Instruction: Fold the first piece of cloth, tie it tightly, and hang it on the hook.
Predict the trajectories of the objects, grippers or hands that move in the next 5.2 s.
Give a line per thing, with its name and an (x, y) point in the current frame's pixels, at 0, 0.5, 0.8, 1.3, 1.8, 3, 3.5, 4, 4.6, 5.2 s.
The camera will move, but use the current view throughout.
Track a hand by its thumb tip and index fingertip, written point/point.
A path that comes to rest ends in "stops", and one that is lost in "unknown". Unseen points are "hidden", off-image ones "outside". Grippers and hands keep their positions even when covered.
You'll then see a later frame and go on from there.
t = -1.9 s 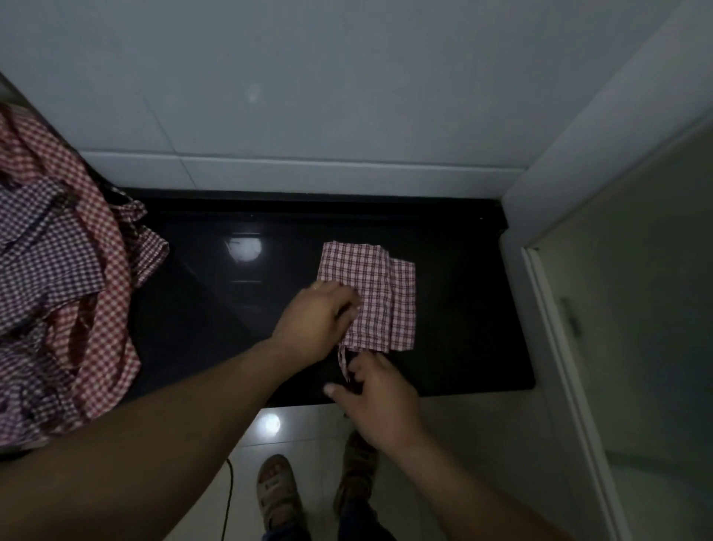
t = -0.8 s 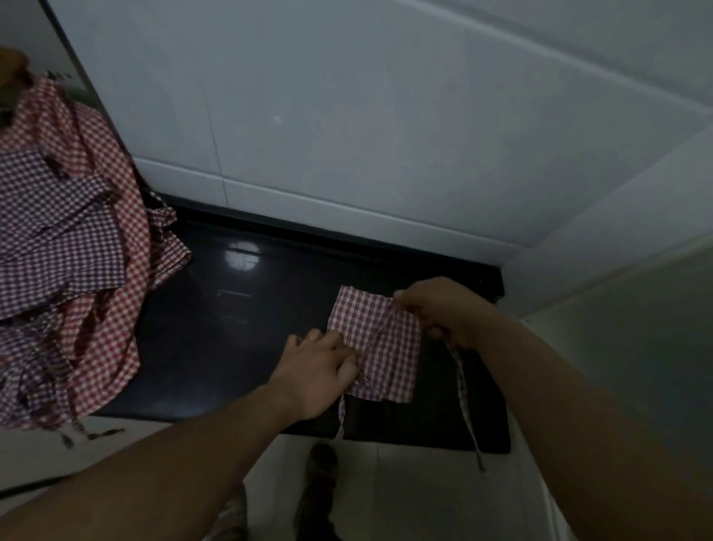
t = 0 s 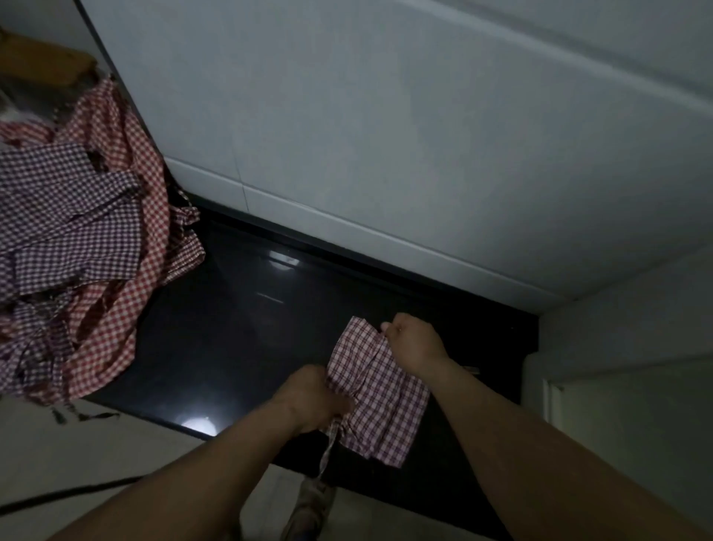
red and white plaid apron: (378, 390) (354, 374) (356, 348) (337, 373) (325, 369) (299, 345) (313, 344) (300, 376) (281, 372) (287, 376)
left hand: (352, 405)/(342, 379) (322, 355)/(336, 346) (337, 346)/(344, 325) (301, 419)/(327, 382) (289, 359)/(292, 323) (354, 387)/(352, 368) (319, 374)/(336, 374) (254, 441)/(233, 420) (191, 362)/(184, 363) (317, 323)/(321, 323)
right hand: (386, 322)/(393, 344) (395, 318)/(383, 336) (394, 313)/(382, 322) (391, 357)/(392, 372) (337, 364)/(357, 360) (324, 364)/(313, 352) (352, 364)/(353, 372) (323, 358)/(319, 366) (303, 375)/(299, 372) (281, 348)/(272, 349)

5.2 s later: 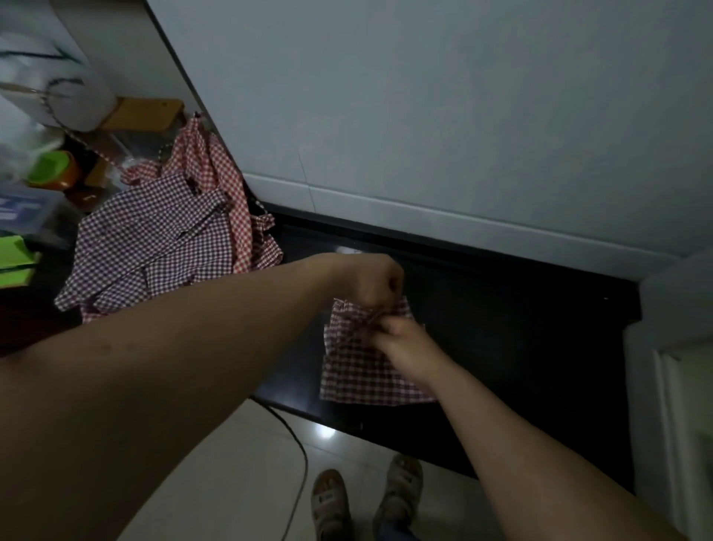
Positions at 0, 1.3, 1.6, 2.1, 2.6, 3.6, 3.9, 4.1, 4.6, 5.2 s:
red and white plaid apron: (368, 355) (375, 349) (377, 350) (374, 344) (393, 322) (377, 331) (380, 330) (390, 314) (379, 325) (374, 348)
left hand: (391, 304)/(395, 304) (369, 334)/(356, 327) (359, 315)/(367, 302) (358, 311)/(353, 319) (321, 281)/(329, 288) (387, 296)/(385, 311) (389, 306)/(381, 314) (372, 314)/(360, 318) (365, 313)/(356, 319) (397, 303)/(402, 280)
right hand: (359, 330)/(351, 331) (369, 322)/(367, 330) (370, 323)/(365, 325) (386, 315)/(384, 336) (447, 351)/(440, 370) (383, 330)/(381, 327) (386, 314)/(383, 322) (398, 319)/(398, 330) (376, 304)/(373, 305) (379, 327)/(365, 315)

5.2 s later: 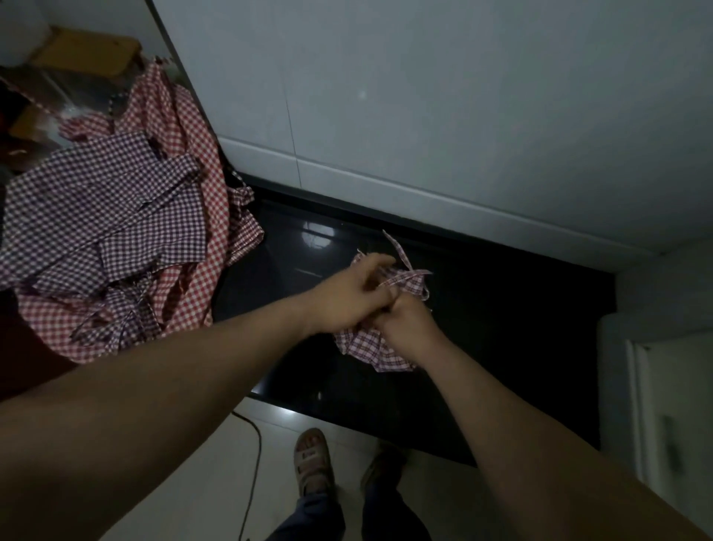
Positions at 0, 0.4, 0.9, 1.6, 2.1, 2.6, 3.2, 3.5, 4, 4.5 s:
red and white plaid apron: (368, 337) (377, 325) (378, 330) (375, 320) (389, 329) (395, 331) (403, 331) (401, 340) (397, 335) (397, 333)
left hand: (395, 292)/(399, 267) (363, 308)/(366, 297) (353, 324)/(359, 313) (301, 289)/(283, 273) (378, 314)/(374, 321) (393, 316)/(379, 320) (396, 326)/(387, 326) (392, 331)/(386, 324) (390, 306)/(375, 303) (367, 296)/(348, 303)
right hand: (371, 315)/(357, 302) (371, 302)/(365, 314) (372, 309)/(365, 317) (374, 301)/(374, 318) (386, 309)/(389, 316) (391, 312)/(396, 313) (403, 315)/(402, 323) (401, 321)/(399, 326) (401, 326)/(403, 333) (407, 353)/(410, 361)

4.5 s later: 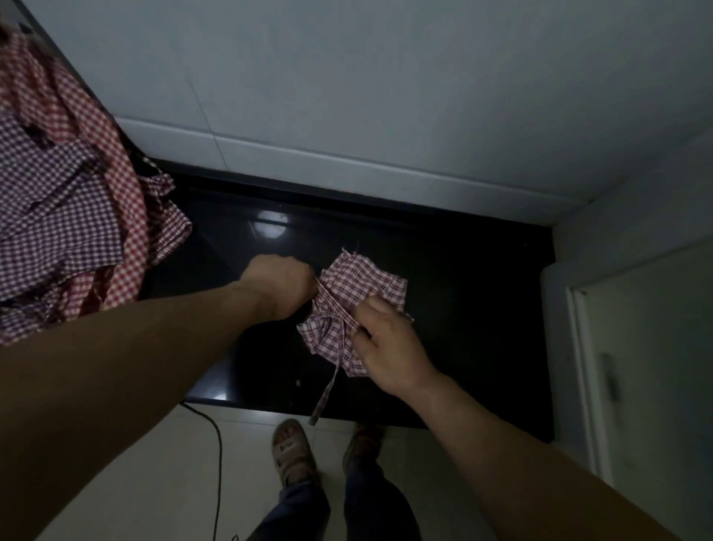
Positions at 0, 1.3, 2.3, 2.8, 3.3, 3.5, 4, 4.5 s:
red and white plaid apron: (350, 312) (353, 293) (353, 220) hidden hidden hidden hidden hidden
left hand: (315, 278)/(297, 289) (325, 275)/(312, 285) (362, 131)/(330, 152) unknown
right hand: (361, 331)/(364, 338) (367, 308)/(368, 305) (363, 162)/(379, 168) unknown

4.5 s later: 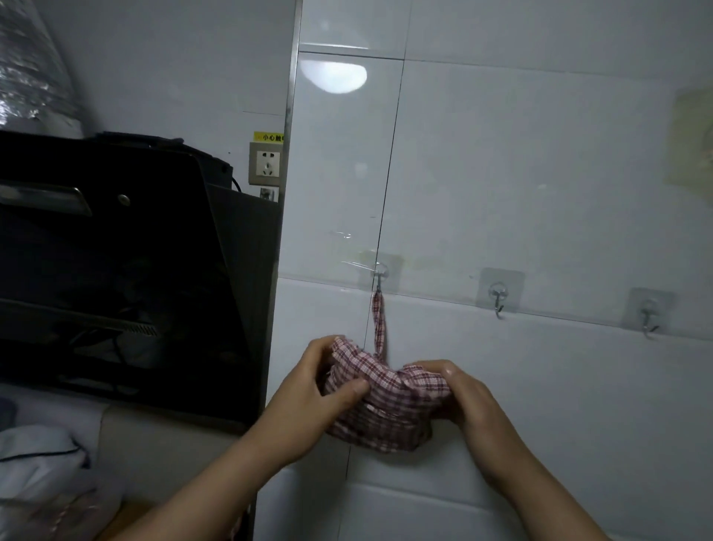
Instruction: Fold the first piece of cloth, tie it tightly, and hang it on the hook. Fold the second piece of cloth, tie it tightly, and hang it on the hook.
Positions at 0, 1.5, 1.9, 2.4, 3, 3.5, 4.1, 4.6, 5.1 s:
red and white plaid apron: (385, 402) (360, 388) (376, 401) stops
left hand: (366, 383)/(350, 340) (342, 419)/(321, 386) (284, 523)/(284, 533) outside outside outside outside outside outside
right hand: (441, 367)/(406, 374) (396, 407)/(408, 412) (396, 507)/(407, 504) outside outside outside outside outside outside

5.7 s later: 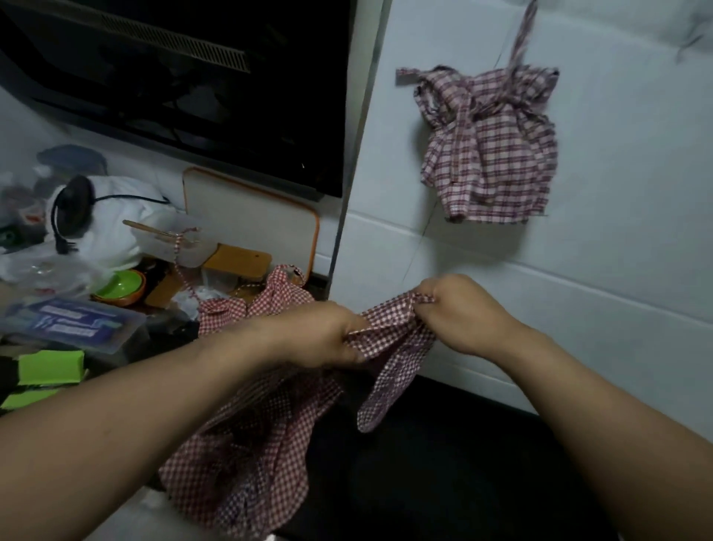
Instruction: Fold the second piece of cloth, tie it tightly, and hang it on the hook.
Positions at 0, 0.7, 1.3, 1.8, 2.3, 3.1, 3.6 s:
purple gingham apron: (373, 344) (518, 431) (476, 456) (450, 471) (421, 460) (490, 493) (442, 472)
left hand: (363, 356)/(356, 349) (407, 330)/(398, 334) unknown
right hand: (424, 307)/(433, 318) (643, 397)/(679, 427) unknown

